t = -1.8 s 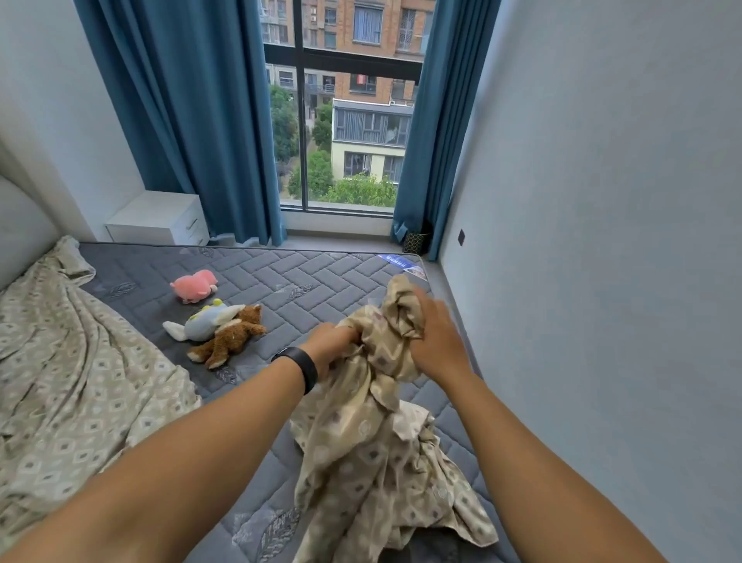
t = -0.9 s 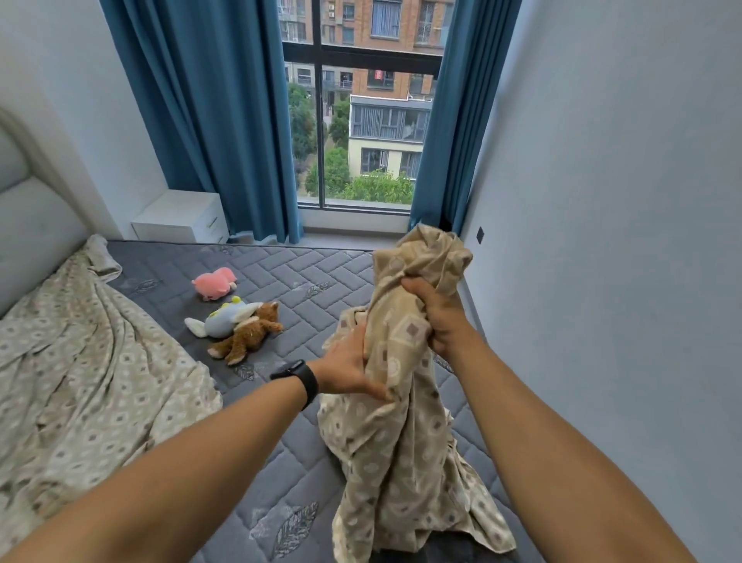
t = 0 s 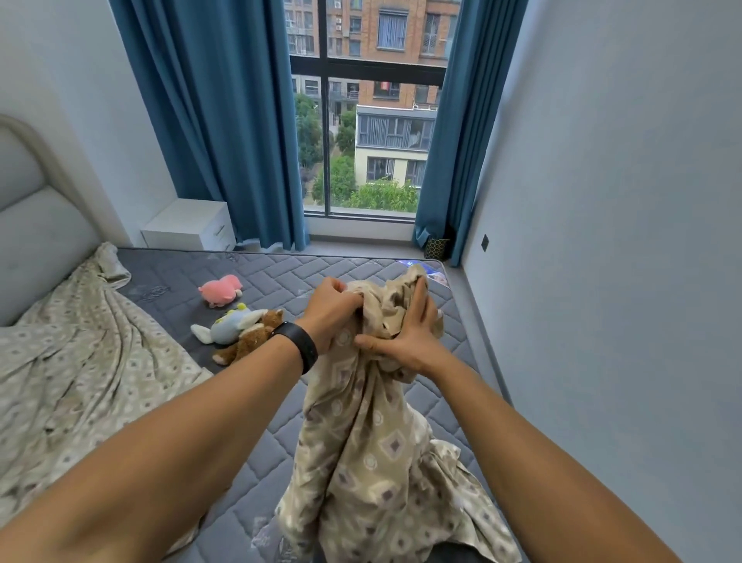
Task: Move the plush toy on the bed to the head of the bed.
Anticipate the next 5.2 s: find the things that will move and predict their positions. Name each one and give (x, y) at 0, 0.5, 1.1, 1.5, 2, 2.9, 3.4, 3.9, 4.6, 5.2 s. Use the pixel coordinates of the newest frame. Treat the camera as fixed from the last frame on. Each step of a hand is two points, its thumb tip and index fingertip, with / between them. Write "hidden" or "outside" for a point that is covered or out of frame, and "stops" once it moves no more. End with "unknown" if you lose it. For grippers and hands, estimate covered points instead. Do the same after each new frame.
beige patterned bed cover: (369, 418) (382, 421) (412, 387) (368, 392) (342, 386) (340, 369) (398, 318) (414, 307) (382, 368) (380, 379)
left hand: (363, 300)/(353, 294) (352, 302)/(362, 290) (384, 363)/(384, 319) (382, 286)/(368, 274) (375, 308)/(365, 289) (398, 290)/(383, 267) (338, 376)/(321, 304) (354, 301)/(345, 295) (393, 280)/(390, 278) (341, 293)/(341, 272)
right hand: (355, 343)/(423, 280) (394, 331)/(432, 305) (443, 271)/(457, 263) (414, 324)/(455, 278) (376, 330)/(405, 280) (387, 295)/(398, 271) (475, 243)/(464, 244) (511, 236)/(509, 240) (414, 332)/(417, 263) (425, 330)/(428, 286)

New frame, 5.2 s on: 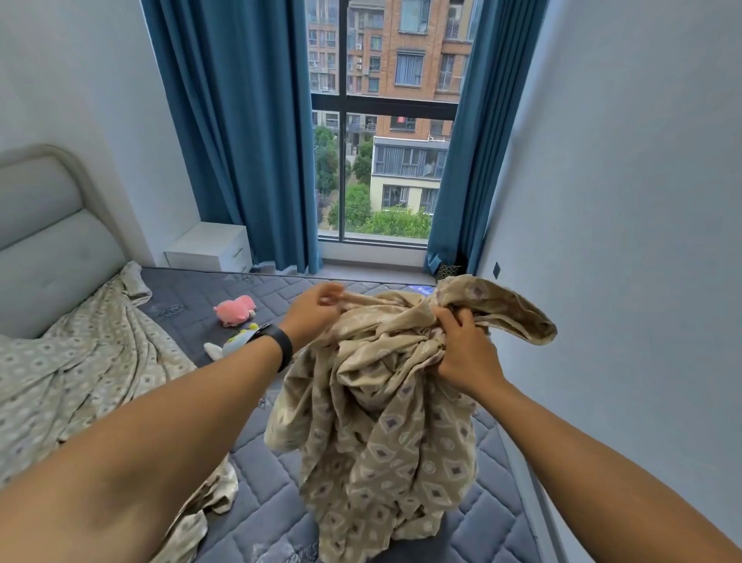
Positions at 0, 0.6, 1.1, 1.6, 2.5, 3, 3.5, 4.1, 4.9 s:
beige patterned bed cover: (383, 400) (452, 292) (435, 311) (373, 335) (231, 352) outside outside (2, 413) (2, 413)
left hand: (348, 314)/(348, 294) (429, 344)/(399, 275) (372, 253)/(377, 242) (325, 288)/(323, 271) (122, 325)/(98, 305) outside outside outside (232, 400)/(244, 397)
right hand: (428, 353)/(432, 310) (549, 237)/(552, 245) (560, 274)/(552, 278) (381, 313)/(417, 290) (180, 341)/(209, 307) outside outside outside (272, 399)/(265, 398)

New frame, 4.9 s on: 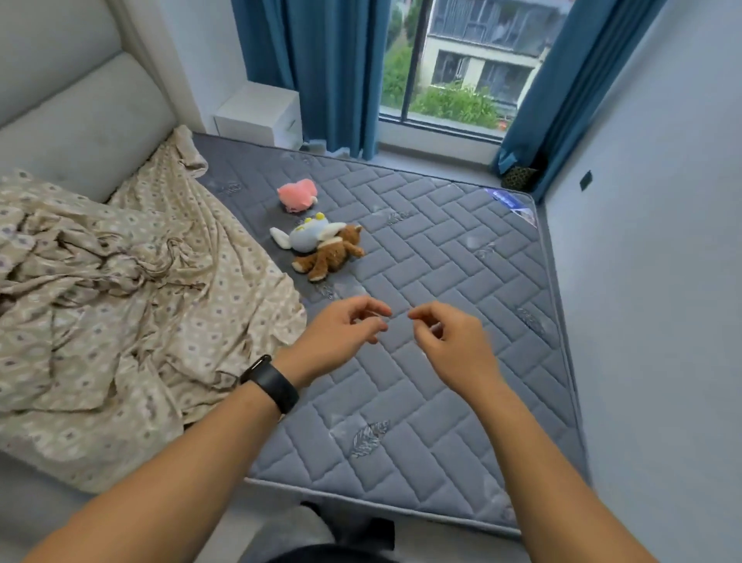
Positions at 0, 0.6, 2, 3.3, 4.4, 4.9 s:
left hand: (379, 319)/(390, 316) (515, 425)/(531, 429) outside (715, 211)/(715, 204) (605, 91)/(605, 87) (585, 69)/(592, 75)
right hand: (418, 322)/(409, 319) (596, 423)/(577, 435) outside/(738, 397) (672, 219)/(655, 225) (607, 82)/(598, 86) (593, 46)/(588, 53)

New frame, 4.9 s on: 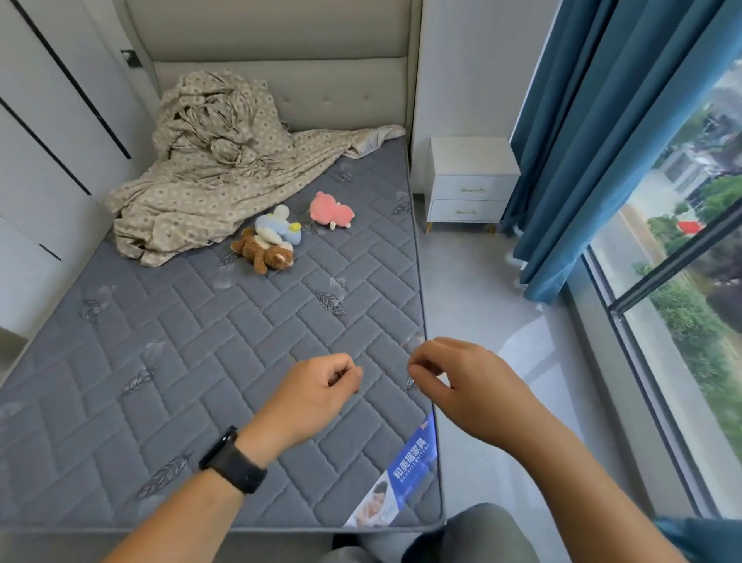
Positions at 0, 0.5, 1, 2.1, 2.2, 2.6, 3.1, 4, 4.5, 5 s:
pink plush toy: (330, 211) (330, 211) (330, 211) (330, 211) (330, 211) (330, 211) (330, 211) (330, 211) (326, 228) (341, 243)
left hand: (359, 369)/(347, 393) (515, 301)/(523, 324) (519, 237)/(527, 258) (446, 148)/(449, 153) (443, 148)/(446, 154) (418, 144)/(421, 149) (410, 120)/(411, 127) (366, 160)/(372, 164) (340, 194)/(333, 209) (339, 201)/(331, 217)
right hand: (412, 366)/(411, 370) (554, 301)/(576, 306) (546, 240)/(561, 242) (452, 131)/(465, 132) (448, 132)/(461, 133) (419, 125)/(431, 128) (412, 109)/(420, 110) (372, 140)/(373, 140) (329, 209)/(308, 208) (329, 201)/(318, 205)

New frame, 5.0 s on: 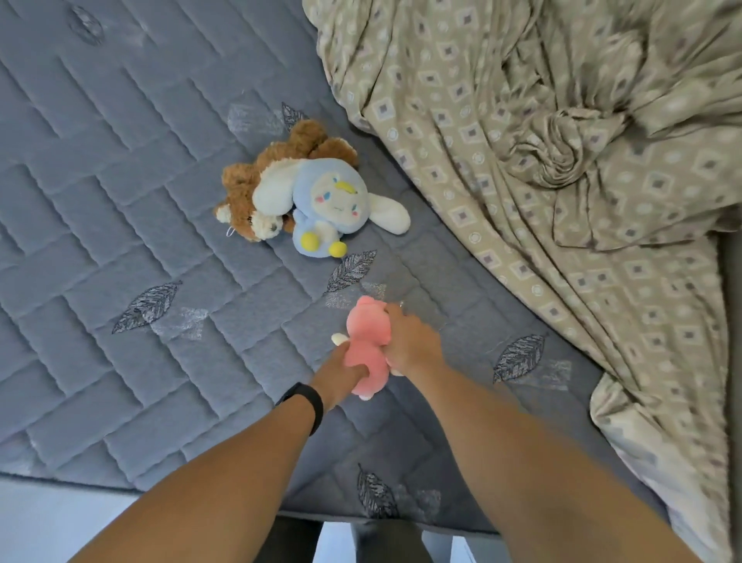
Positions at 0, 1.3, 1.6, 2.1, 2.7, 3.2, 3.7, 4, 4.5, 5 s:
pink plush toy: (369, 345) (656, 265) stops
blue and white long-eared plush toy: (328, 203) (328, 203) (328, 203) (333, 211) (347, 222) (367, 349) (422, 370) (503, 376) (541, 397) outside
brown plush animal: (264, 183) (264, 183) (264, 183) (272, 172) (297, 177) (295, 302) (335, 306) (463, 346) (558, 385) (639, 416)
left hand: (369, 372)/(353, 342) (403, 393)/(396, 384) (252, 349)/(257, 355) (273, 216)/(250, 172) (280, 220)/(279, 197) (271, 335)/(270, 300) (257, 562)/(275, 468) outside outside outside
right hand: (389, 341)/(391, 311) (512, 340)/(520, 293) (369, 300)/(382, 268) (299, 213)/(307, 154) (316, 202)/(305, 166) (321, 333)/(337, 303) outside/(478, 434) outside outside outside

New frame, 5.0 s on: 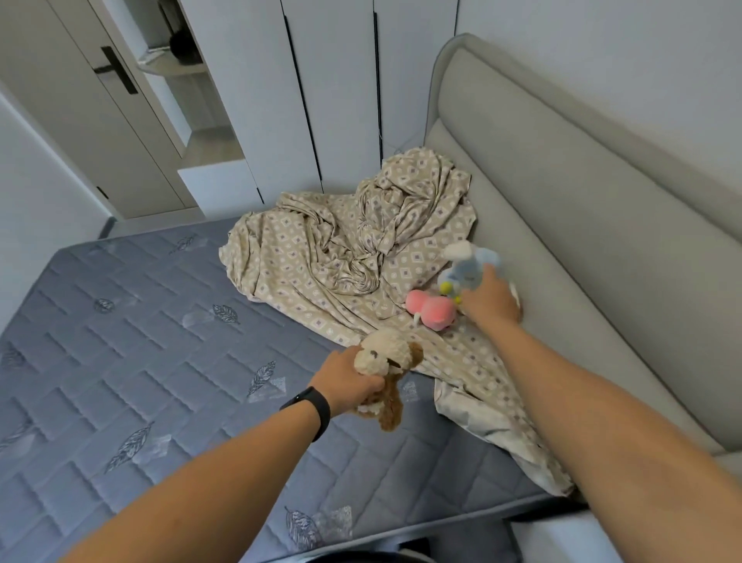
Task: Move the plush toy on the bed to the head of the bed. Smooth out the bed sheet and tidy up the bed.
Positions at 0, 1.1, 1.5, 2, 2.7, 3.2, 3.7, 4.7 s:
blue and white long-eared plush toy: (473, 273) (433, 276) stops
brown plush animal: (385, 369) (465, 232) (446, 274) stops
left hand: (383, 382)/(374, 366) (346, 367)/(348, 347) (349, 354)/(352, 344) (351, 364)/(350, 359) (276, 411)/(282, 410) (278, 416)/(279, 425) (345, 395)/(345, 405) (341, 382)/(343, 391)
right hand: (464, 287)/(485, 269) (458, 246)/(444, 271) (406, 309)/(403, 320) (387, 329)/(384, 336) (310, 396)/(310, 403) (329, 412)/(326, 421) (381, 387)/(382, 398) (383, 356)/(375, 358)

